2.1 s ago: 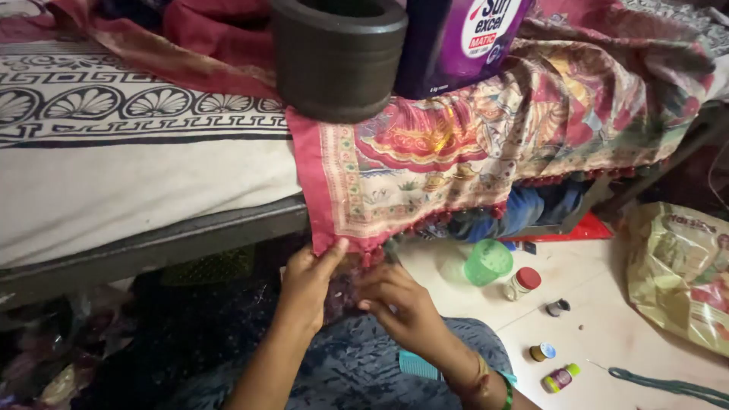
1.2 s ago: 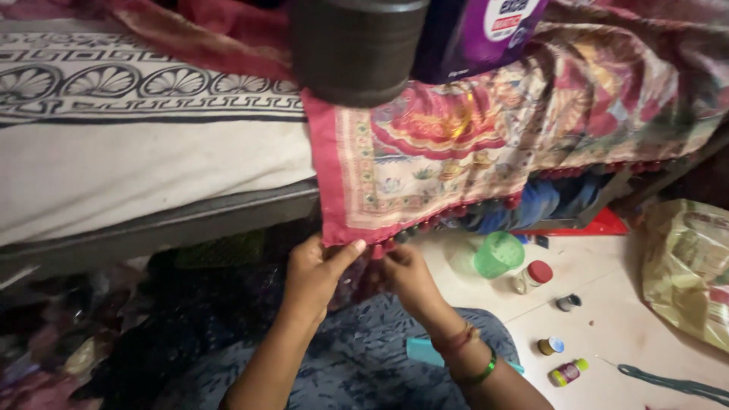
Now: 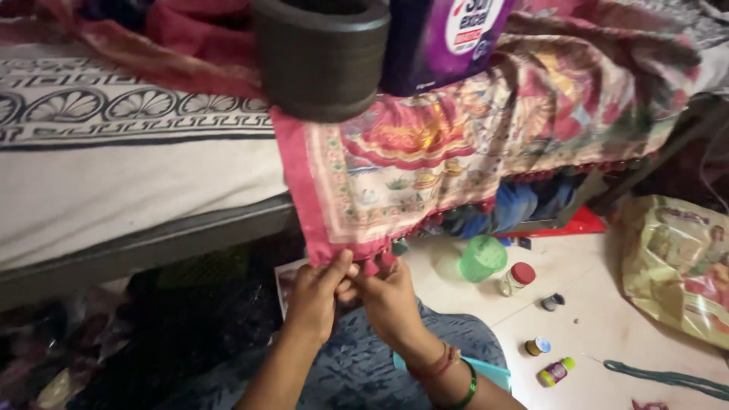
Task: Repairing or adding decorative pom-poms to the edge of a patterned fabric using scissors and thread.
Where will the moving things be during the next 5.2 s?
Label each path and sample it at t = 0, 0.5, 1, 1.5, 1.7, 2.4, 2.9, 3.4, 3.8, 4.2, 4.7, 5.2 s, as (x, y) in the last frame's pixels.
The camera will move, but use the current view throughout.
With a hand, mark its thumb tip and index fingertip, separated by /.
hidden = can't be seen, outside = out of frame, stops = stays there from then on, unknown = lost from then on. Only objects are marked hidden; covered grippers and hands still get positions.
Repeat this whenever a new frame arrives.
bundle of dark pink tassel thread: hidden hidden hidden (379, 227) (403, 218) (403, 225) (418, 220) (433, 228) (379, 301) (343, 312) (344, 281) (349, 283)
thin metal hook needle: hidden hidden (387, 234) (438, 195) (493, 176) (496, 184) (514, 190) (553, 200) hidden hidden hidden hidden
left hand: (347, 255)/(354, 275) (351, 251)/(361, 248) (350, 249)/(365, 257) (346, 244)/(365, 247) (341, 253)/(355, 255) (342, 239)/(349, 234) (349, 244)/(359, 242) (347, 259)/(351, 251) (347, 258)/(343, 251) (342, 264)/(355, 266) (334, 286)/(331, 279) (349, 258)/(353, 259)
right hand: (351, 266)/(348, 260) (366, 244)/(370, 236) (388, 231)/(393, 233) (439, 188)/(445, 190) (499, 170)/(502, 173) (500, 179)/(504, 177) (519, 182)/(524, 185) (565, 195)/(567, 193) (457, 329)/(451, 336) (392, 307)/(372, 309) (349, 244)/(341, 252) (356, 271)/(352, 258)

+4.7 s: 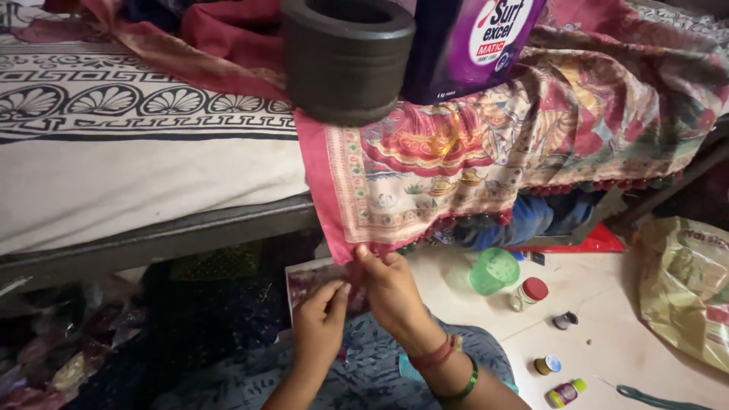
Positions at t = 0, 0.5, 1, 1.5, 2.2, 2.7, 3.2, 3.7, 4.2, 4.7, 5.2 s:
bundle of dark pink tassel thread: (354, 285) (360, 287) (359, 293) (375, 321) (388, 310) (353, 317) (355, 293) (356, 293) (353, 301) (354, 287) (352, 284)
turquoise plastic comb: (410, 367) (410, 367) (410, 367) (410, 367) (410, 367) (410, 367) (410, 367) (410, 367) (410, 367) (410, 367) (455, 376)
left hand: (344, 289)/(342, 282) (360, 262)/(365, 263) (356, 277)/(345, 265) (363, 253)/(362, 245) (354, 271)/(356, 260) (354, 269)/(367, 270) (344, 268)/(344, 260) (357, 261)/(362, 264) (358, 254)/(357, 245) (359, 254)/(358, 240) (354, 250)/(355, 242)
right hand: (362, 248)/(353, 256) (367, 275)/(363, 262) (365, 266)/(355, 271) (378, 291)/(367, 304) (396, 301)/(388, 318) (362, 326)/(346, 330) (367, 250)/(359, 252) (364, 263)/(355, 258) (362, 265)/(358, 254) (407, 406)/(388, 397) (444, 390)/(432, 355)

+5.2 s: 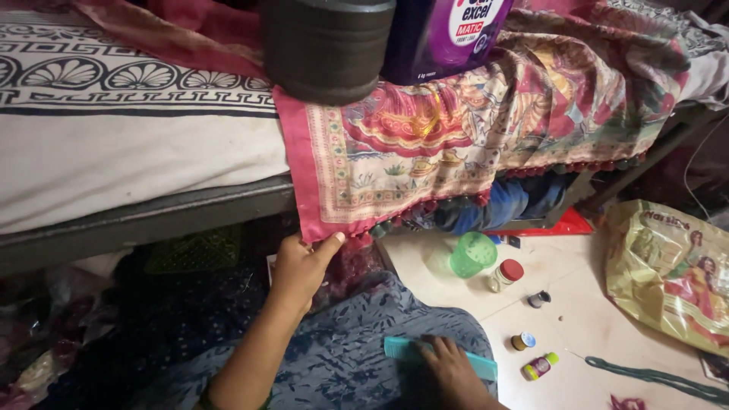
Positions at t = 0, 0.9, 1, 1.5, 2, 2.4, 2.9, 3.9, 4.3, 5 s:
bundle of dark pink tassel thread: (338, 271) (339, 283) (341, 269) (331, 276) (330, 292) (339, 281) (327, 307) (336, 284) (347, 291) (348, 286)
turquoise plastic comb: (440, 358) (404, 255) (401, 274) (392, 283) (388, 313) (363, 404) (381, 392) stops
thin gold thread: hidden hidden hidden hidden hidden hidden hidden hidden (378, 251) (399, 199)
left hand: (339, 237)/(340, 229) (343, 244)/(347, 245) (341, 244)/(348, 240) (336, 244)/(343, 243) (332, 244)/(340, 249) (340, 259)/(348, 268) (338, 276)/(348, 277) (339, 253)/(345, 252) stops
right hand: (429, 373)/(417, 339) (386, 272)/(364, 250) (390, 284)/(367, 264) (383, 290)/(358, 278) (382, 319)/(367, 310) (372, 392)/(366, 378) (340, 250)/(337, 258) (345, 256)/(333, 256) (402, 244)/(407, 236) (452, 146)/(458, 141)

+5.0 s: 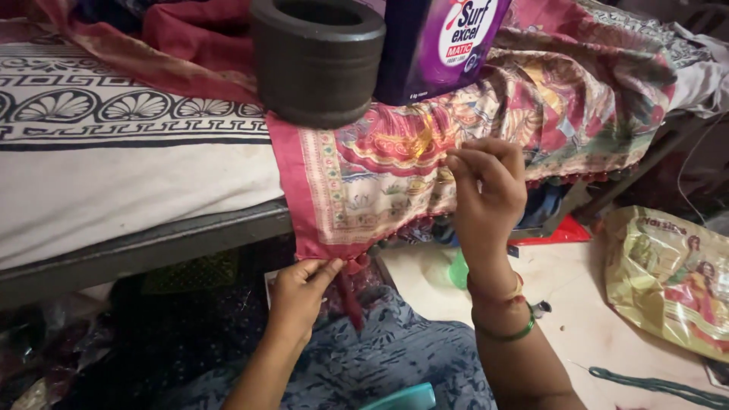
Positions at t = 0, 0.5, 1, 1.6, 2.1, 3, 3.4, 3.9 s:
bundle of dark pink tassel thread: (350, 298) (353, 282) (340, 292) (353, 300) (360, 284) (336, 303) (327, 293) (333, 306)
thin gold thread: (399, 211) (339, 291) (420, 247) (350, 289) (355, 296) (338, 264) hidden hidden
left hand: (340, 263)/(343, 268) (350, 268)/(355, 274) (333, 260)/(337, 264) (346, 257)/(351, 267) (342, 253)/(347, 264) (345, 271)/(349, 269) (330, 262)/(333, 254) (339, 267)/(341, 272)
right hand: (450, 159)/(456, 155) (351, 323)/(343, 316) (550, 242)/(548, 237) (358, 294)/(364, 273) (368, 304)/(383, 287) (347, 261)/(334, 258) (314, 253)/(309, 247) (345, 270)/(340, 259)

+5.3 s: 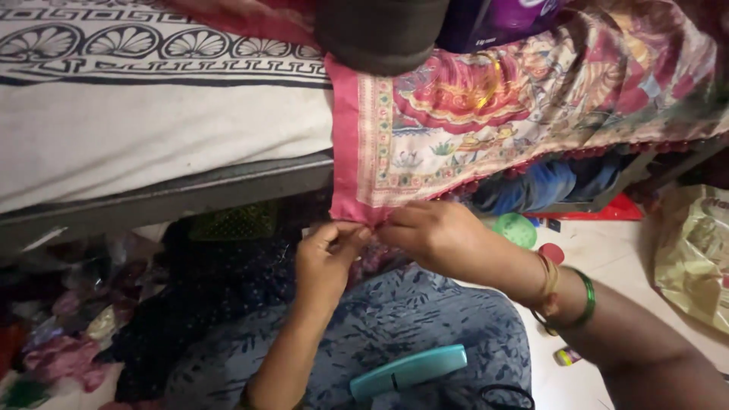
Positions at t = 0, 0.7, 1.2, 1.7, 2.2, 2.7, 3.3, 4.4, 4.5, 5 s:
pink patterned fabric with tassel edge: (498, 112) (496, 110) (497, 105) (488, 106) (487, 105) (483, 104) (490, 106) (492, 105) (493, 105) (488, 108)
thin gold thread: (374, 229) (375, 225) (359, 220) (357, 218) (366, 220) (355, 216) (366, 215) (352, 212) (359, 215) (366, 218)
left hand: (365, 234)/(365, 231) (371, 232)/(371, 230) (345, 222)/(336, 218) (351, 229)/(343, 224) (361, 223)/(352, 225) (345, 209)/(324, 191) (361, 218)/(356, 216) (325, 207)/(328, 213) (339, 209)/(351, 213) (362, 224)/(360, 222)
right hand: (410, 245)/(379, 231) (388, 224)/(388, 220) (380, 219)/(381, 223) (378, 220)/(377, 221) (376, 220)/(374, 220) (376, 220)/(373, 220) (374, 216)/(372, 218) (377, 216)/(376, 216) (377, 215)/(376, 215) (373, 216)/(369, 215)

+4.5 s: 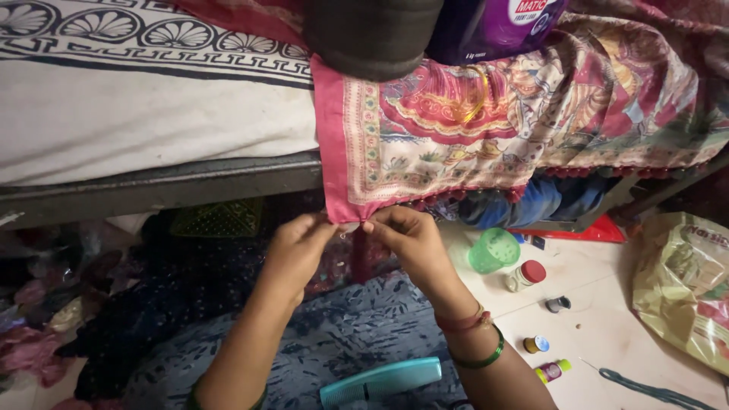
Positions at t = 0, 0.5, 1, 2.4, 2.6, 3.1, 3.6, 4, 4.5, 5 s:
bundle of dark pink tassel thread: (359, 254) (356, 256) (354, 266) (358, 262) (370, 266) (375, 256) (370, 262) (371, 254) (372, 245) (365, 242)
left hand: (331, 219)/(342, 223) (353, 235)/(351, 233) (344, 298)/(337, 286) (353, 235)/(344, 237) (364, 244)/(358, 244) (363, 247)/(365, 236) (360, 246)/(357, 243) (361, 239)/(356, 229) (365, 253)/(362, 245) (376, 262)/(370, 249)
right hand: (368, 226)/(367, 227) (364, 228)/(360, 226) (366, 229)/(363, 231) (367, 233)/(366, 232) (370, 232)/(369, 232) (390, 246)/(385, 234) (378, 248)/(369, 217) (375, 243)/(369, 216) (388, 230)/(385, 223) (381, 245)/(377, 243)

